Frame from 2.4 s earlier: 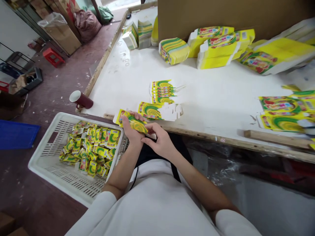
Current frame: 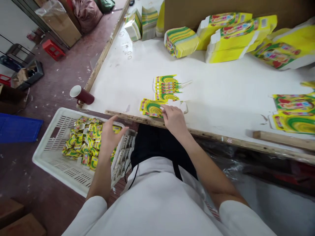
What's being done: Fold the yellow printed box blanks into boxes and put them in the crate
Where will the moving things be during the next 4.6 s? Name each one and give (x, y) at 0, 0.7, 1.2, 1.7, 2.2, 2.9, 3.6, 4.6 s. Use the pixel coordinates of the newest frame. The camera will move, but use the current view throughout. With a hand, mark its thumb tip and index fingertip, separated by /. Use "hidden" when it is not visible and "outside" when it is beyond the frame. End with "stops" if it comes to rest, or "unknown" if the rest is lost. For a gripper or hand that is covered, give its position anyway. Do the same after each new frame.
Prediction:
yellow printed box blank: (155, 108) (142, 115) (149, 120) (153, 127) (158, 131) (153, 129) (147, 128) hidden
left hand: (125, 127)/(116, 117) (137, 108)/(145, 101) (141, 119)/(143, 118) (156, 137)/(149, 113) (156, 137)/(159, 123) (154, 133)/(151, 120) (145, 136)/(146, 121) (146, 108)/(142, 108)
right hand: (162, 114)/(159, 105) (150, 127)/(154, 116) (154, 123)/(154, 121) (160, 126)/(165, 103) (166, 120)/(145, 124) (155, 129)/(147, 117) (151, 136)/(145, 129) (162, 120)/(161, 111)

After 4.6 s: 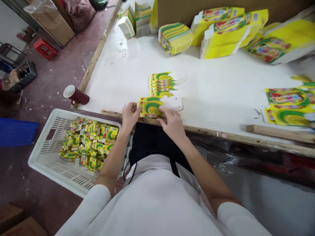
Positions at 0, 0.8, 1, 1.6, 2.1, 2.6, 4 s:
yellow printed box blank: (152, 107) (154, 103) (154, 104) (133, 111) (146, 117) (150, 121) (102, 123)
left hand: (142, 106)/(139, 106) (154, 111)/(153, 96) (154, 112)/(154, 96) (120, 98)/(134, 96) (135, 118)/(138, 115) (156, 131)/(152, 110) (115, 128)/(104, 116)
right hand: (159, 117)/(158, 108) (163, 109)/(157, 99) (163, 109)/(157, 100) (139, 125)/(140, 112) (158, 116)/(152, 115) (152, 120)/(155, 101) (162, 108)/(160, 100)

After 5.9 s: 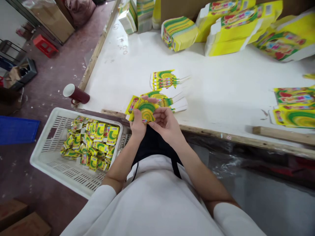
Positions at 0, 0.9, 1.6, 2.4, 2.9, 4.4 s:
yellow printed box blank: (143, 109) (143, 116) (155, 127) (152, 123) hidden hidden
yellow printed box blank: (158, 98) (158, 98) (158, 98) (158, 98) (153, 101) (135, 118)
left hand: (132, 104)/(141, 95) (139, 114)/(139, 113) (159, 134)/(156, 110) (151, 131)/(152, 112) (117, 130)/(109, 119) (131, 111)/(131, 113)
right hand: (146, 124)/(155, 113) (155, 120)/(148, 116) (152, 118)/(147, 108) (152, 132)/(145, 129) (163, 103)/(159, 94) (146, 127)/(142, 118)

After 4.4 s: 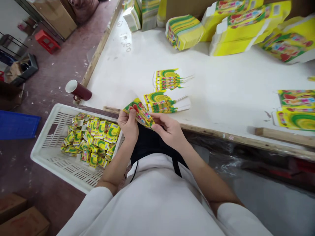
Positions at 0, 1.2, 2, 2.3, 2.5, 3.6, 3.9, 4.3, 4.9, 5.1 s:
yellow printed box blank: (141, 113) (156, 123) (152, 124) (150, 120) (151, 120) hidden hidden hidden hidden hidden
yellow printed box blank: (157, 99) (157, 99) (157, 99) (157, 99) (157, 99) (144, 112) (137, 115) (141, 120) (156, 126) (154, 126)
left hand: (134, 109)/(134, 111) (157, 131)/(157, 114) (153, 130)/(152, 115) (150, 128)/(147, 113) (151, 128)/(149, 113) unknown
right hand: (149, 125)/(145, 116) (153, 129)/(149, 106) (153, 129)/(149, 121) (158, 126)/(150, 119) (154, 126)/(149, 120) (152, 122)/(156, 111) (139, 136)/(142, 117) (157, 122)/(151, 120) (155, 120)/(147, 104) (156, 124)/(154, 102)

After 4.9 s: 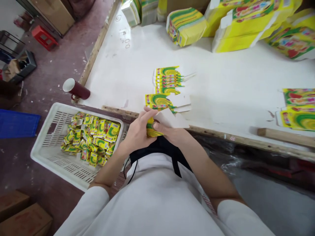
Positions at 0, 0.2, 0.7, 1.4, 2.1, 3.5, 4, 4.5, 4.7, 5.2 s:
yellow printed box blank: (155, 127) (153, 127) (151, 123) (128, 121) hidden hidden hidden hidden hidden hidden
yellow printed box blank: (158, 100) (158, 100) (158, 100) (158, 100) (155, 103) (140, 117) (149, 115) (142, 116) (145, 112) (151, 120)
left hand: (154, 132)/(156, 112) (152, 133)/(154, 115) (153, 131)/(147, 115) (130, 129)/(123, 112) (148, 128)/(145, 116) (126, 117)/(140, 110) (142, 114)/(143, 114) (137, 114)/(142, 115) (133, 116)/(133, 106) (157, 129)/(147, 109)
right hand: (154, 121)/(146, 104) (155, 125)/(153, 101) (153, 127)/(142, 119) (156, 124)/(156, 104) (166, 110)/(163, 102) (143, 133)/(147, 117) (154, 118)/(157, 118) (148, 121)/(152, 122) (157, 116)/(155, 117) (167, 118)/(169, 95)

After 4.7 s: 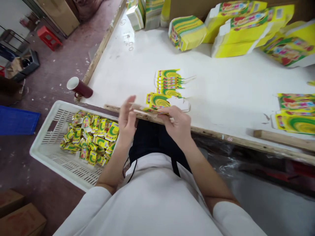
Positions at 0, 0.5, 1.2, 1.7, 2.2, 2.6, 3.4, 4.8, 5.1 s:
yellow printed box blank: (147, 110) (153, 118) (148, 120) (153, 120) (149, 122) hidden hidden hidden hidden
yellow printed box blank: (159, 101) (159, 101) (159, 101) (159, 101) (159, 101) (159, 101) (143, 107) (142, 109) (145, 112)
left hand: (135, 114)/(136, 105) (158, 128)/(148, 108) (158, 128)/(151, 111) (153, 129)/(152, 109) (148, 129)/(148, 110) (106, 125)/(93, 114) (136, 101)/(147, 95) (136, 104)/(148, 102) (141, 111)/(146, 105)
right hand: (158, 114)/(157, 116) (168, 116)/(170, 95) (150, 130)/(144, 112) (155, 128)/(148, 125) (150, 128)/(145, 115) (165, 106)/(163, 99) (146, 125)/(153, 117) (145, 129)/(149, 108) (144, 127)/(149, 112)

